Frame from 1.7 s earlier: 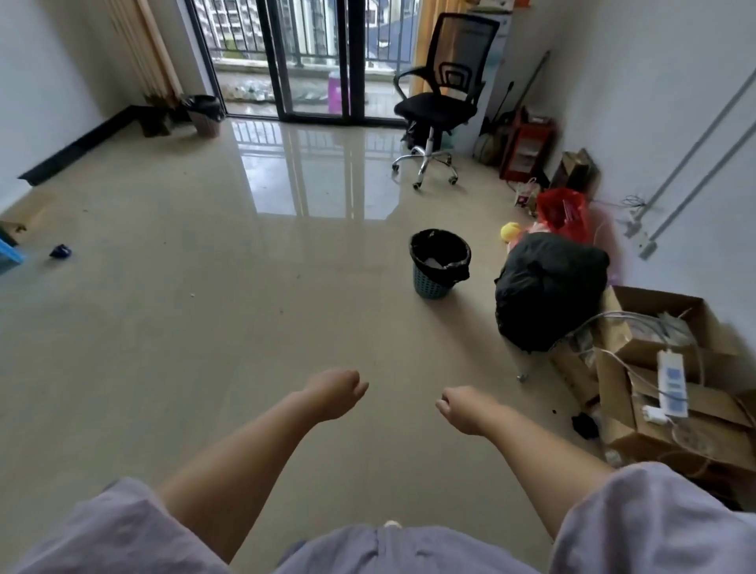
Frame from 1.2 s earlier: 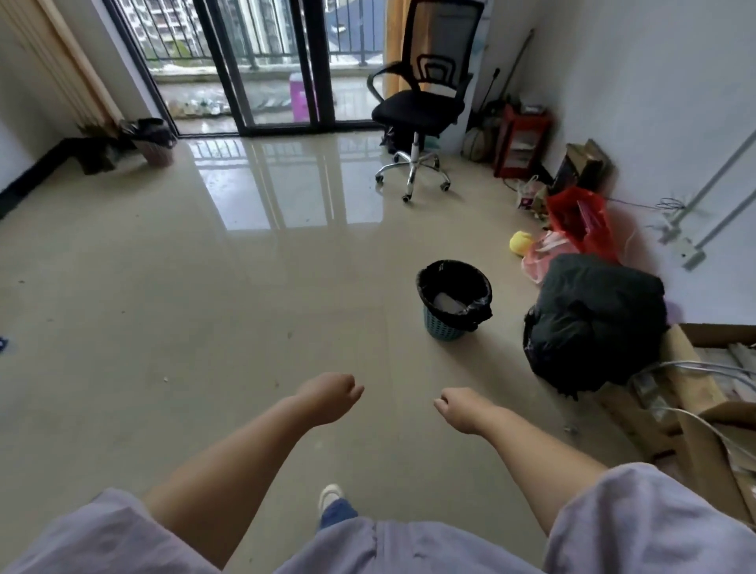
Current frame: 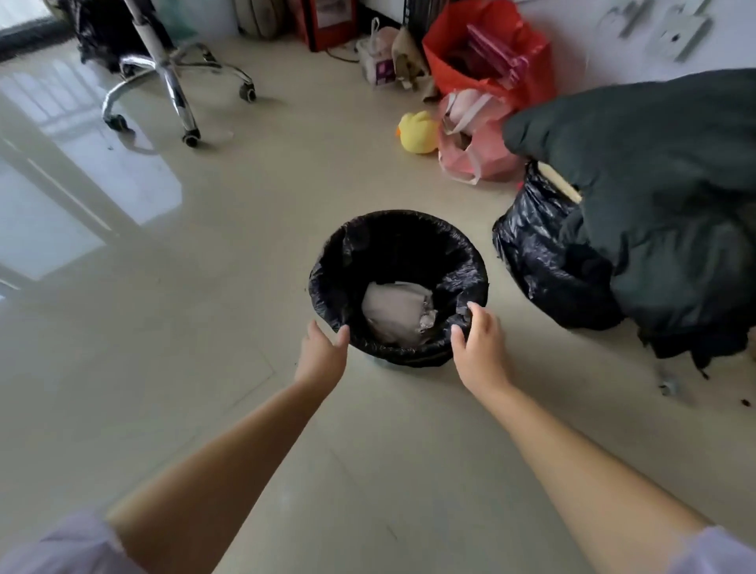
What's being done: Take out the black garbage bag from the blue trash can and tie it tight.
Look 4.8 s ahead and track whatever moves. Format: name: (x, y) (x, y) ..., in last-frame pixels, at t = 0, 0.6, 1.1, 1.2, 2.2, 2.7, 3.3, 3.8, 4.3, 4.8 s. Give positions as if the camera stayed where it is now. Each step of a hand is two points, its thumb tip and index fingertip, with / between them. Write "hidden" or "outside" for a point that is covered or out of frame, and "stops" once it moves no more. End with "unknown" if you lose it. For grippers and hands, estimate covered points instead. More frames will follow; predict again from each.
black garbage bag: (399, 284) (369, 277) (367, 271) (367, 273) (357, 277) (348, 277) (350, 294) (342, 322) (344, 316) (354, 321)
left hand: (345, 325)/(317, 322) (305, 295)/(307, 289) (305, 291)/(317, 304) (304, 291)/(315, 307) (279, 279)/(281, 283) (335, 289)/(340, 291) (288, 256)/(300, 258) (335, 279)/(343, 273) (305, 288)/(309, 249) (277, 291)/(291, 281)
right hand: (456, 330)/(467, 310) (446, 285)/(447, 286) (434, 294)/(423, 292) (439, 287)/(424, 289) (436, 252)/(433, 252) (353, 269)/(353, 265) (367, 308)/(344, 309) (339, 291)/(330, 290) (369, 284)/(358, 273) (391, 311)/(377, 321)

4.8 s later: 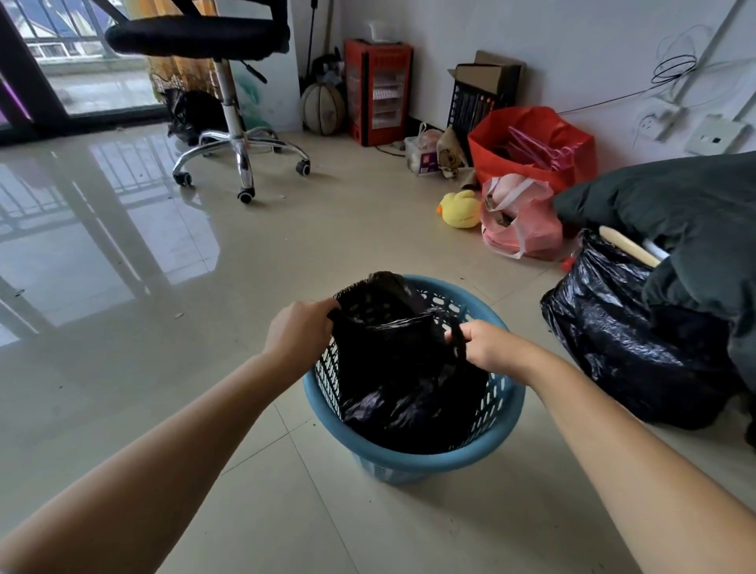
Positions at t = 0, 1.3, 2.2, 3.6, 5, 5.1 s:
black garbage bag: (402, 365) (400, 388) (440, 249) (436, 451) (433, 402) (434, 403)
blue mesh trash can: (413, 381) (413, 381) (318, 312) (346, 331) stops
left hand: (322, 313)/(338, 305) (401, 340)/(423, 337) (284, 330)/(272, 318) (439, 327)/(437, 339) (370, 252)/(360, 220) (373, 252)/(373, 229)
right hand: (453, 352)/(436, 362) (410, 355)/(393, 335) (516, 222)/(507, 205) (414, 371)/(420, 352) (545, 367)/(538, 317) (541, 392)/(542, 361)

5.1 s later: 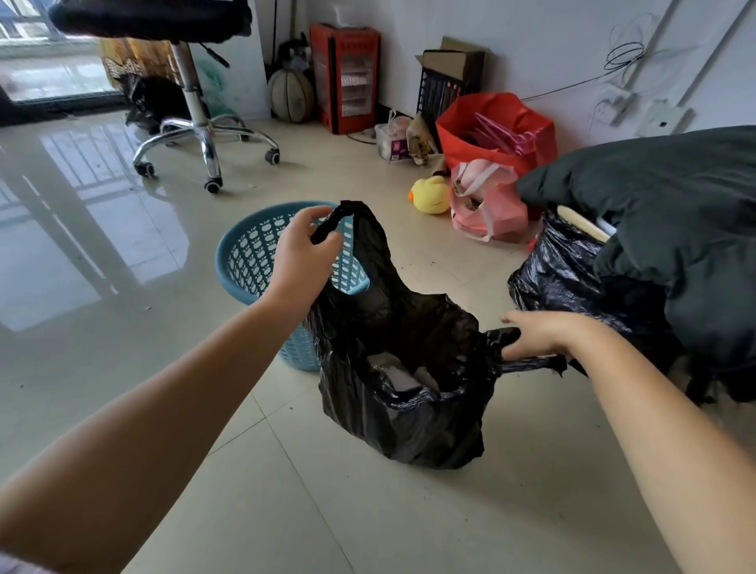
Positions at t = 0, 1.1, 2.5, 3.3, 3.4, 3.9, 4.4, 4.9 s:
black garbage bag: (402, 373) (422, 387) (375, 402) (362, 431) (360, 427) (380, 420) (394, 439) (398, 442)
left hand: (336, 229)/(336, 208) (438, 260)/(447, 253) (375, 291)/(366, 305) (231, 398)/(229, 407) (236, 376)/(240, 387) (398, 334)/(403, 283) (397, 348)/(386, 360) (400, 352)/(386, 369)
right hand: (501, 358)/(503, 331) (391, 306)/(386, 257) (406, 297)/(390, 300) (495, 384)/(503, 405) (492, 364)/(492, 381) (401, 297)/(383, 323) (395, 354)/(400, 354) (422, 349)/(427, 354)

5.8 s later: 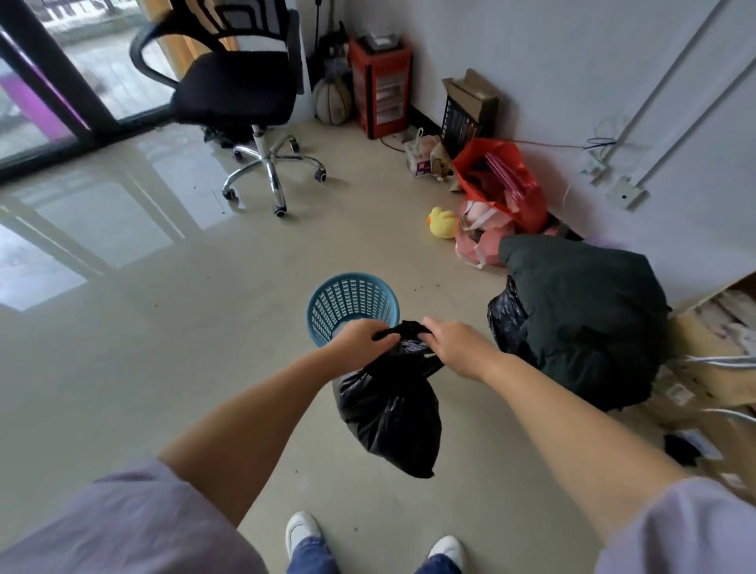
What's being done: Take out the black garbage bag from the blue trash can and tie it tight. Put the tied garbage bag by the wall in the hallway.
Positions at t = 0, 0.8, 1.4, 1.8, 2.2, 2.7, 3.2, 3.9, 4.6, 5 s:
black garbage bag: (392, 405) (407, 505) outside hidden hidden hidden hidden hidden hidden hidden
left hand: (397, 335)/(382, 351) (449, 448)/(423, 436) outside unknown
right hand: (421, 333)/(425, 336) (472, 457)/(486, 462) outside unknown

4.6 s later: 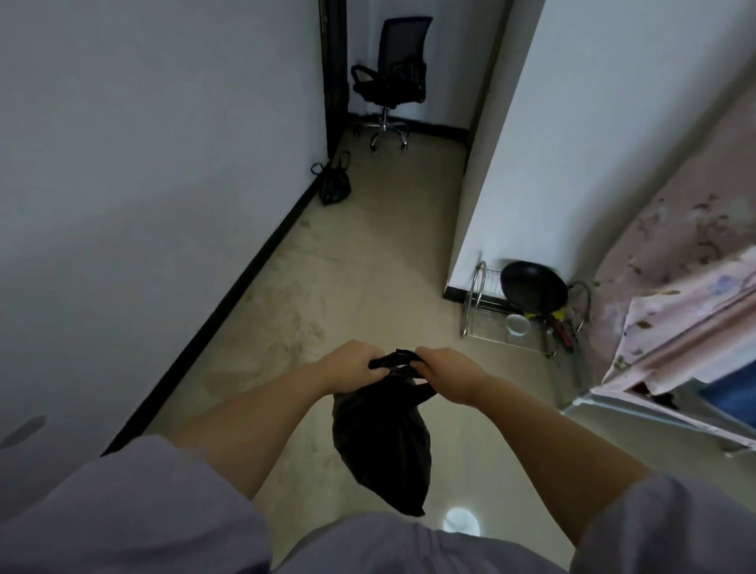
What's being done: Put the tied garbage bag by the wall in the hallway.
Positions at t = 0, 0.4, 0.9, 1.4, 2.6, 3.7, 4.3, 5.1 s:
black garbage bag: (383, 438) (373, 293) (366, 204) (327, 149) (335, 164) (318, 191) stops
left hand: (388, 368)/(374, 374) (373, 243)/(364, 244) (353, 169)/(347, 171) (325, 118)/(319, 122) (304, 136)/(304, 135) (284, 150)/(285, 147) (294, 96)/(293, 102) (271, 98)/(266, 102)
right hand: (413, 360)/(422, 370) (391, 237)/(398, 243) (367, 161)/(372, 168) (337, 114)/(342, 121) (318, 142)/(320, 148) (319, 170)/(320, 172) (313, 95)/(320, 99) (283, 86)/(287, 92)

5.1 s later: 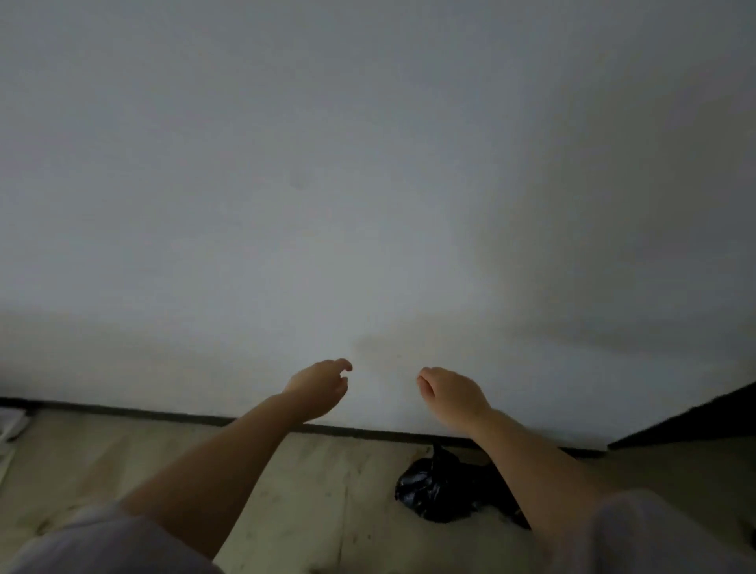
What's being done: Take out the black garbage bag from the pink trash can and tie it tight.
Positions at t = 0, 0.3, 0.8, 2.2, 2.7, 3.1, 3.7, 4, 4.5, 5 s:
left hand: (345, 374)/(351, 363) (250, 438)/(256, 422) outside unknown
right hand: (422, 376)/(426, 388) (332, 396)/(341, 404) outside/(114, 564) unknown

